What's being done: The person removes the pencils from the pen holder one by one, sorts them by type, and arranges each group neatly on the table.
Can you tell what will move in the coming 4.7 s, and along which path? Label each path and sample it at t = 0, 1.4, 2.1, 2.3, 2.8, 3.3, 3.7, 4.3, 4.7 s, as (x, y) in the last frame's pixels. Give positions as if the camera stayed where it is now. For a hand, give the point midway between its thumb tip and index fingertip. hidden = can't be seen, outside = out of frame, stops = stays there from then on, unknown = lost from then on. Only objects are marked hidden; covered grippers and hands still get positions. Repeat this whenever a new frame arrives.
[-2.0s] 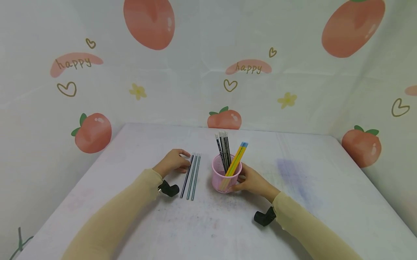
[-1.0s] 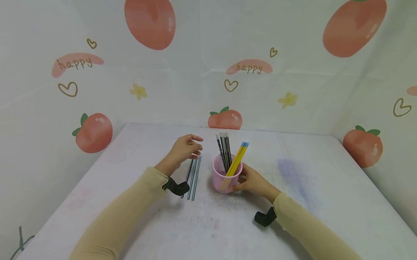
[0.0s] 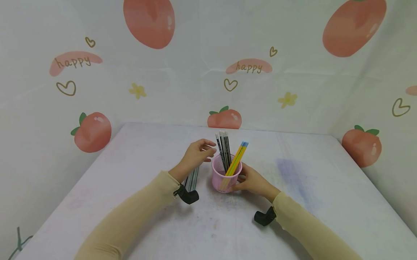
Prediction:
dark striped pencil: (222, 157) (222, 156) (217, 148) (213, 144) (205, 134) (198, 137) (191, 139) (185, 153) (183, 166)
left hand: (214, 148) (218, 152) (212, 138) (208, 133) (199, 120) (193, 120) (186, 123) (183, 138) (184, 149)

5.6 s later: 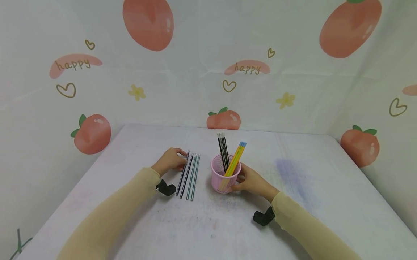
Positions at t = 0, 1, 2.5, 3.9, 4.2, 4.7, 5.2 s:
left hand: (184, 160) (185, 162) (183, 156) (211, 146) (214, 148) (218, 151) (220, 152)

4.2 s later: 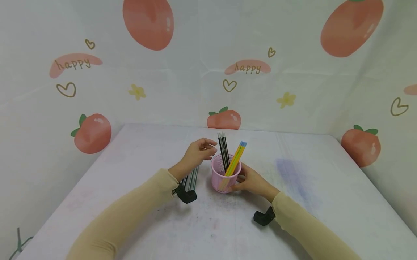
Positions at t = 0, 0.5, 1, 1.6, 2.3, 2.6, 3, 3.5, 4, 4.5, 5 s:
black pencil: (223, 155) (223, 155) (223, 155) (223, 155) (217, 146) (213, 140) (207, 134) (201, 134) (195, 139) (190, 143) (187, 155)
left hand: (214, 148) (219, 151) (220, 151) (220, 150) (213, 137) (208, 130) (202, 122) (196, 121) (192, 125) (187, 131) (186, 142)

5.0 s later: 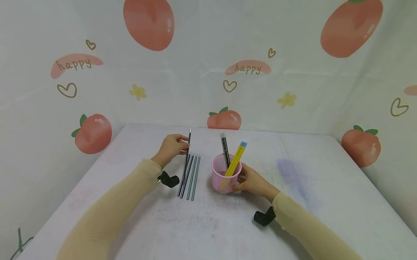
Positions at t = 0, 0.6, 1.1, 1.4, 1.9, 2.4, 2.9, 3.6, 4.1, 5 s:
black pencil: (187, 155) (183, 166) (181, 171) stops
left hand: (186, 143) (184, 154) (182, 160) (181, 161) (181, 162) (182, 161) (181, 162) (182, 158) (192, 143) (216, 145)

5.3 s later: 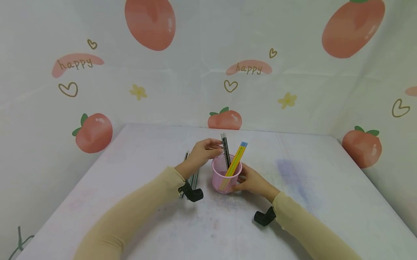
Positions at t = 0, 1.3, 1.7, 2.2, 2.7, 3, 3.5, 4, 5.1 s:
black striped pencil: (226, 156) (225, 153) (222, 147) (217, 140) (206, 131) (198, 133) (187, 140) (181, 153) (177, 172)
left hand: (221, 147) (222, 146) (218, 139) (212, 128) (200, 118) (193, 120) (182, 128) (178, 137) (178, 158)

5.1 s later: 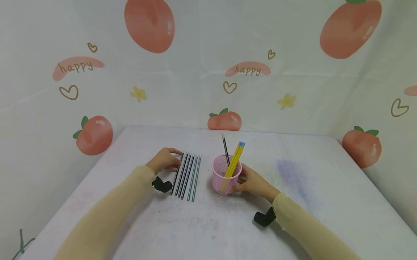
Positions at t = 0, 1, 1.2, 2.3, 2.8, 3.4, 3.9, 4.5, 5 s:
left hand: (178, 159) (179, 161) (179, 160) (184, 147) (195, 142) (212, 146) (222, 149) stops

